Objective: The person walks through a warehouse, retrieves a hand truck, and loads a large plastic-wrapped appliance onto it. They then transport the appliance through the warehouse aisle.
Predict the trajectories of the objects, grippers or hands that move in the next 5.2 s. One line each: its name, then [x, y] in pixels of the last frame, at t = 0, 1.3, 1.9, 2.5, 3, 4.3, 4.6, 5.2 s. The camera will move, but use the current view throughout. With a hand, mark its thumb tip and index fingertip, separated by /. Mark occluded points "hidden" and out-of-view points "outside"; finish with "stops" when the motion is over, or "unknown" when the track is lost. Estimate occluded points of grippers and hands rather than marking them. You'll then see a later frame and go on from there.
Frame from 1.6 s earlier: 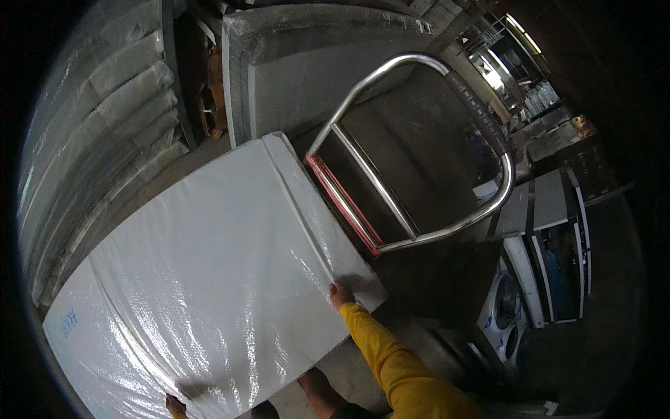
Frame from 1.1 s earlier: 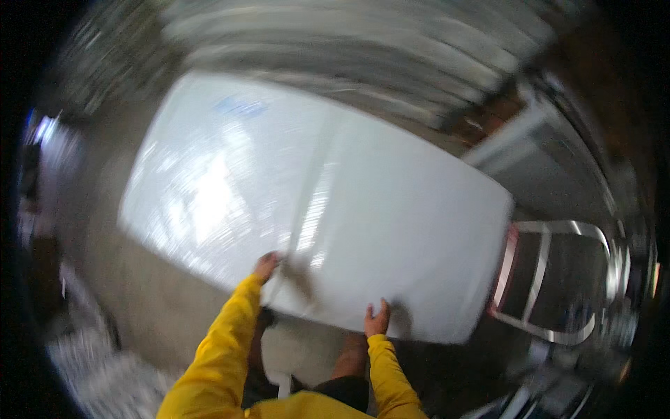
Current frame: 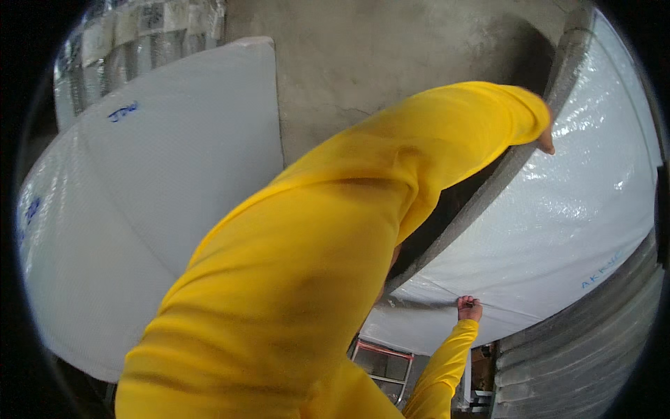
large white plastic-wrapped panel: [544, 236] [560, 334] [506, 327] [493, 320] [416, 373] outside outside outside
red hand truck with chrome handle: [381, 372] [381, 372] [381, 372] [381, 372] [381, 372] [362, 377] [348, 389] [359, 399]
left hand: [554, 158]/[535, 121] [519, 166]/[499, 154] [513, 137]/[489, 115] [513, 170]/[520, 122] [416, 322]/[437, 317] [343, 384]/[346, 380] [323, 387]/[323, 386] [327, 390]/[326, 392]
right hand: [480, 299]/[476, 300] [465, 304]/[458, 303] [457, 303]/[447, 303] [409, 270]/[406, 265] [275, 272]/[280, 267] [332, 370]/[336, 370] [352, 400]/[358, 409] [362, 406]/[364, 408]

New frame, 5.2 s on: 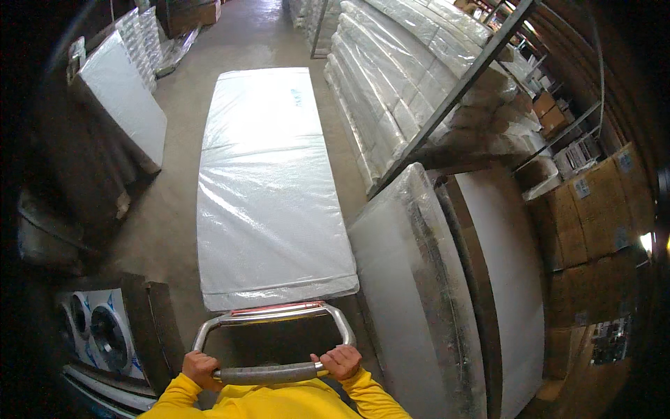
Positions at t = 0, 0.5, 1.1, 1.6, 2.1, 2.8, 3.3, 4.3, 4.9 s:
large white plastic-wrapped panel: [268, 173] [290, 106] [259, 20] [262, 7] [249, 0] outside outside outside outside
red hand truck with chrome handle: [272, 323] [271, 249] [274, 86] [264, 48] [247, 29] [249, 16] [257, 11] [262, 4] [268, 1]
left hand: [222, 381]/[214, 371] [211, 295]/[203, 281] [241, 92]/[233, 84] [243, 47]/[239, 43] [232, 28]/[231, 26] [237, 14]/[236, 13] [251, 9]/[250, 9] [256, 2]/[255, 1] outside
right hand: [314, 357]/[325, 359] [310, 256]/[319, 253] [318, 87]/[326, 87] [293, 45]/[297, 44] [270, 29]/[274, 28] [263, 16]/[267, 16] [272, 11]/[274, 11] [271, 5]/[274, 4] [275, 1]/[277, 1]

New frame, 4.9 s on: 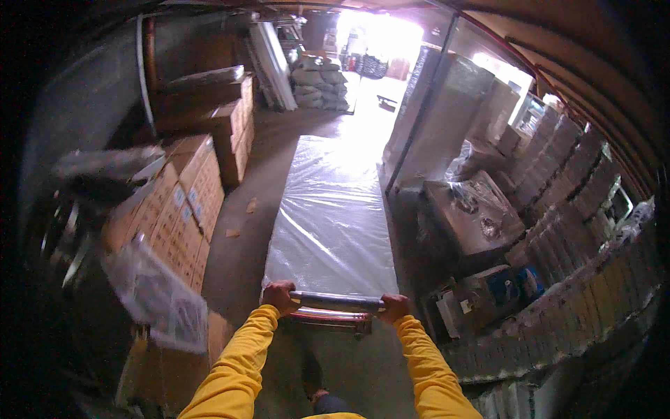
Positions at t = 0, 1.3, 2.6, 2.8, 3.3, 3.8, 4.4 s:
large white plastic-wrapped panel: [333, 209] [345, 105] [369, 88] [367, 86] [359, 87] [349, 90] [352, 89]
red hand truck with chrome handle: [332, 312] [313, 129] [347, 102] [343, 99] [327, 94] [316, 101] [330, 106]
left hand: [298, 306]/[293, 295] [298, 122]/[298, 119] [339, 96]/[339, 94] [334, 93]/[334, 91] [316, 89]/[317, 85] [298, 97]/[301, 94] [314, 104]/[315, 100]
right hand: [373, 317]/[382, 308] [327, 136]/[332, 135] [359, 105]/[362, 106] [353, 102]/[356, 103] [330, 97]/[333, 97] [321, 103]/[324, 102] [342, 110]/[345, 111]

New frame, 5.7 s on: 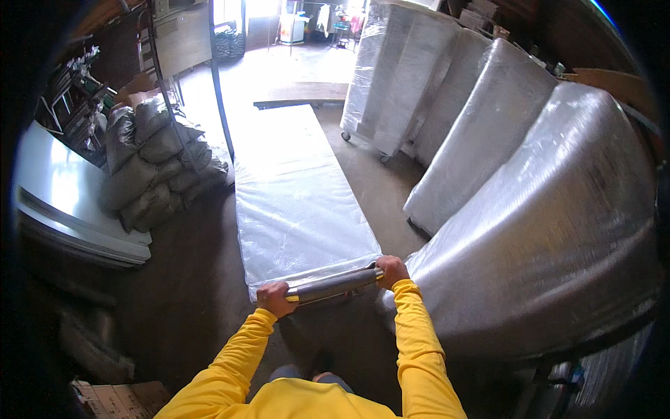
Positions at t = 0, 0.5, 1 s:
large white plastic-wrapped panel: [295, 189] [297, 155] [310, 140]
red hand truck with chrome handle: [330, 285] [364, 227] [385, 187]
left hand: [296, 296]/[287, 292] [366, 234]/[359, 230] [397, 197]/[395, 189]
right hand: [377, 273]/[379, 268] [415, 209]/[415, 205] [426, 169]/[423, 165]

